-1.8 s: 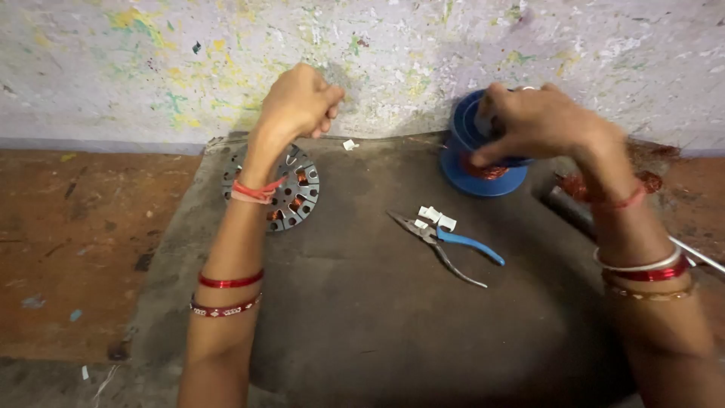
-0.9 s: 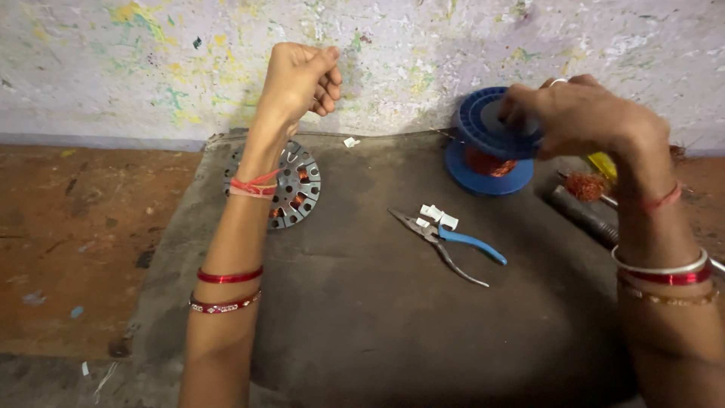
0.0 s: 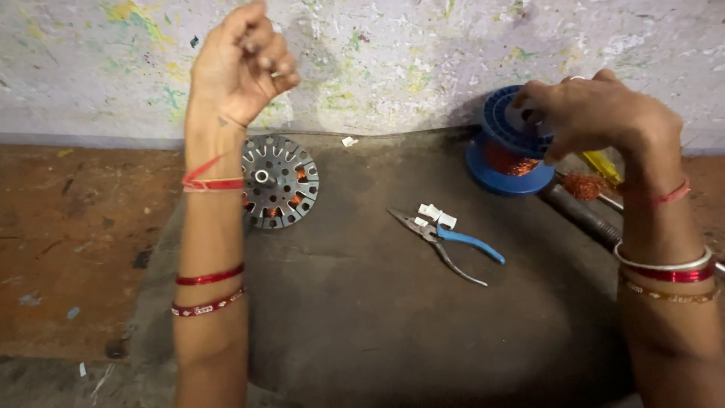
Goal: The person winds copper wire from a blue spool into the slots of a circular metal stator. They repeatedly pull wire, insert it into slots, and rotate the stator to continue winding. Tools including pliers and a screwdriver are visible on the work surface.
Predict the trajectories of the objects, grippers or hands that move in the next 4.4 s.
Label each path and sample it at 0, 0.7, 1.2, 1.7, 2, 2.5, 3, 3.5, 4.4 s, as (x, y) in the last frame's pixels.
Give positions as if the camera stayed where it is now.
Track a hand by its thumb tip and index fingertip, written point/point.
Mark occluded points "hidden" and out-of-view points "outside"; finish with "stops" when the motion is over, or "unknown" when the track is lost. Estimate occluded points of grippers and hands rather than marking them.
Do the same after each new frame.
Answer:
thin copper wire strand: hidden hidden hidden hidden hidden hidden hidden (437, 139) (453, 138)
left hand: (257, 2)/(245, 46) (307, 121)/(312, 120) outside/(213, 33) outside/(208, 24) outside/(228, 22) (293, 33)/(308, 49) (284, 27)/(305, 41) (292, 25)/(313, 41) (253, 13)/(275, 26)
right hand: (553, 165)/(525, 105) (504, 154)/(532, 108) (492, 112)/(533, 85) (528, 155)/(518, 91) (476, 125)/(513, 86) (522, 154)/(529, 81) (528, 169)/(532, 106) (480, 133)/(512, 95) (528, 170)/(516, 109)

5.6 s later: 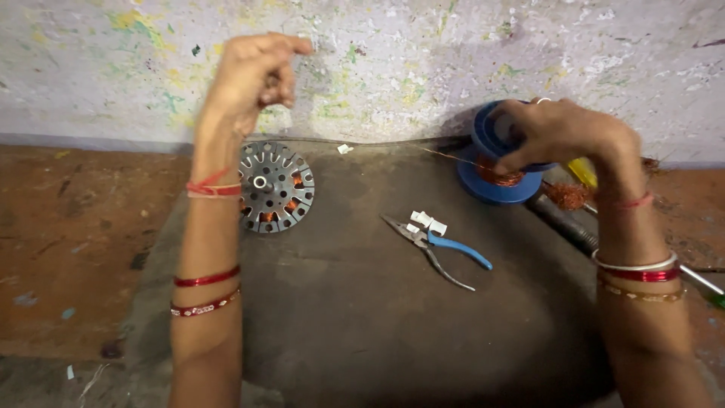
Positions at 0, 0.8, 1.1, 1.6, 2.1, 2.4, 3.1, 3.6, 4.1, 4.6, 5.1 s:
blue spool of copper wire: (505, 152) (505, 154) (499, 151) (504, 152) (483, 153) (484, 157) (482, 160) (490, 158) stops
left hand: (288, 50)/(308, 53) (351, 112)/(346, 116) (334, 108)/(336, 113) (332, 125)/(333, 122) (348, 121)/(350, 126) (348, 113)/(352, 122) (383, 116)/(385, 119) (385, 120)/(388, 124) (388, 124)/(391, 125) (390, 130)/(393, 131) (397, 129)/(402, 131)
right hand: (502, 171)/(512, 124) (466, 142)/(520, 130) (508, 173)/(504, 116) (483, 157)/(509, 105) (485, 172)/(472, 116) (459, 169)/(476, 122) (484, 186)/(477, 132) (451, 146)/(486, 107) (485, 176)/(501, 131) (517, 173)/(483, 116) (474, 166)/(490, 127)

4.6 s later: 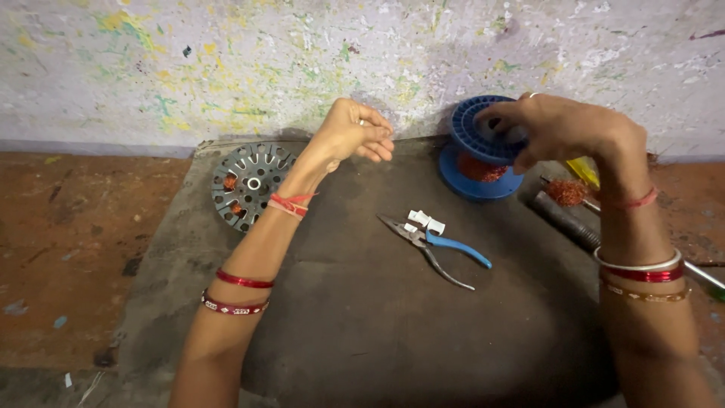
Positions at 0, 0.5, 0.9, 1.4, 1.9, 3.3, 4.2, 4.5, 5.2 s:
blue spool of copper wire: (486, 148) (489, 154) (503, 151) (496, 147) (494, 152) (459, 150) stops
left hand: (385, 130)/(388, 131) (392, 129)/(397, 130) (407, 146)/(411, 149) (415, 158)/(421, 159) (410, 186)/(417, 181) (272, 144)/(250, 141) (276, 144)/(273, 145) (270, 140)/(266, 141) (251, 137)/(251, 155)
right hand: (515, 170)/(479, 113) (470, 164)/(486, 124) (498, 157)/(513, 126) (512, 173)/(486, 115) (491, 178)/(481, 125) (337, 209)/(311, 177) (344, 201)/(339, 195) (346, 204)/(341, 202) (348, 199)/(344, 202)

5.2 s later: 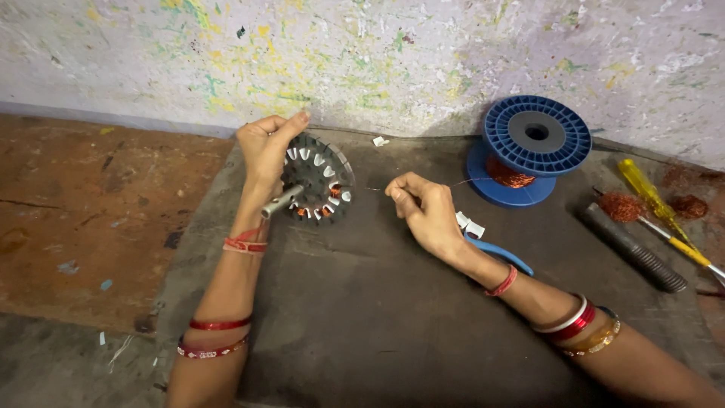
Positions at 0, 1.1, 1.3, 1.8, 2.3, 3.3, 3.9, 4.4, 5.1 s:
blue spool of copper wire: (526, 150) (526, 150) (526, 150) (526, 150) (516, 151) (491, 150) (482, 146) (492, 147) (492, 147)
thin copper wire strand: (383, 190) (389, 187) (384, 193) hidden hidden (419, 184) hidden hidden (372, 171)
left hand: (303, 118)/(301, 135) (274, 112)/(278, 112) (278, 121)/(280, 103) (417, 172)/(430, 175) (420, 208)/(418, 202) (400, 196)/(408, 183) (408, 180)/(415, 164) (289, 113)/(273, 103) (327, 129)/(303, 131)
right hand: (395, 189)/(390, 192) (399, 186)/(394, 187) (393, 196)/(388, 192) (407, 241)/(417, 230) (474, 130)/(522, 116) (472, 166)/(495, 115) (464, 162)/(479, 109) (380, 183)/(361, 158) (379, 167)/(384, 169)

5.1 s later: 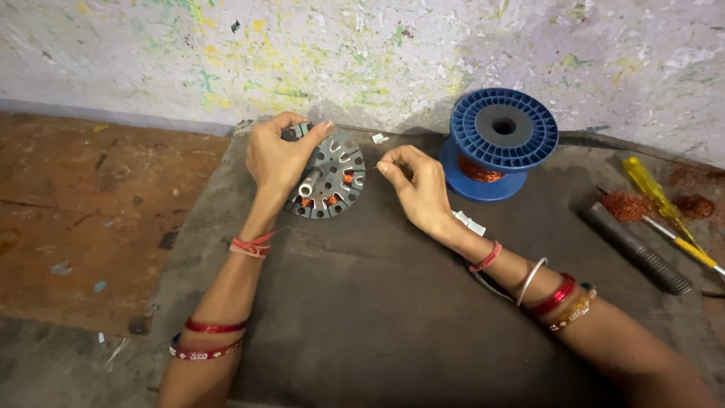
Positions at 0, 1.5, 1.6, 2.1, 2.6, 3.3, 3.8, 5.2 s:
blue-handled pliers: (477, 266) (477, 266) (477, 266) (477, 266) (477, 266) (477, 266) (464, 248) (584, 244)
thin copper wire strand: (375, 168) (366, 174) (366, 182) (383, 162) (379, 171) (374, 185) (419, 174) (373, 158)
left hand: (329, 125)/(305, 127) (302, 113)/(301, 127) (302, 113)/(302, 127) (304, 114)/(302, 127) (291, 118)/(295, 130) (302, 114)/(303, 126) stops
right hand: (382, 164)/(387, 166) (374, 186)/(369, 173) (374, 187)/(369, 180) (394, 159)/(388, 160) (400, 167)/(407, 135) (385, 197)/(378, 189) (474, 264)/(448, 239) (382, 166)/(375, 155)

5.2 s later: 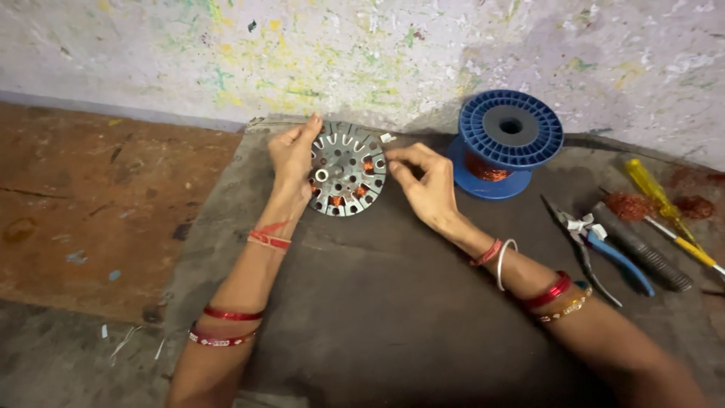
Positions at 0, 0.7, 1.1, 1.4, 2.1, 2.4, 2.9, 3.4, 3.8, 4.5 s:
thin copper wire strand: (386, 155) (390, 167) (393, 163) (405, 151) (418, 145) (411, 149) (399, 156) (386, 163) (409, 148) hidden
left hand: (317, 116)/(325, 126) (320, 121)/(323, 129) (320, 121)/(323, 129) (323, 120)/(326, 131) (308, 120)/(311, 124) (313, 120)/(314, 130) (316, 119)/(317, 132) (316, 119)/(317, 130) (325, 122)/(327, 131) (307, 124)/(307, 126)
right hand: (394, 163)/(388, 153) (396, 166)/(397, 167) (401, 161)/(401, 162) (413, 148)/(414, 152) (424, 139)/(422, 144) (406, 172)/(430, 113) (395, 175)/(385, 139) (391, 166)/(394, 161) (414, 148)/(412, 149) (411, 168)/(420, 123)

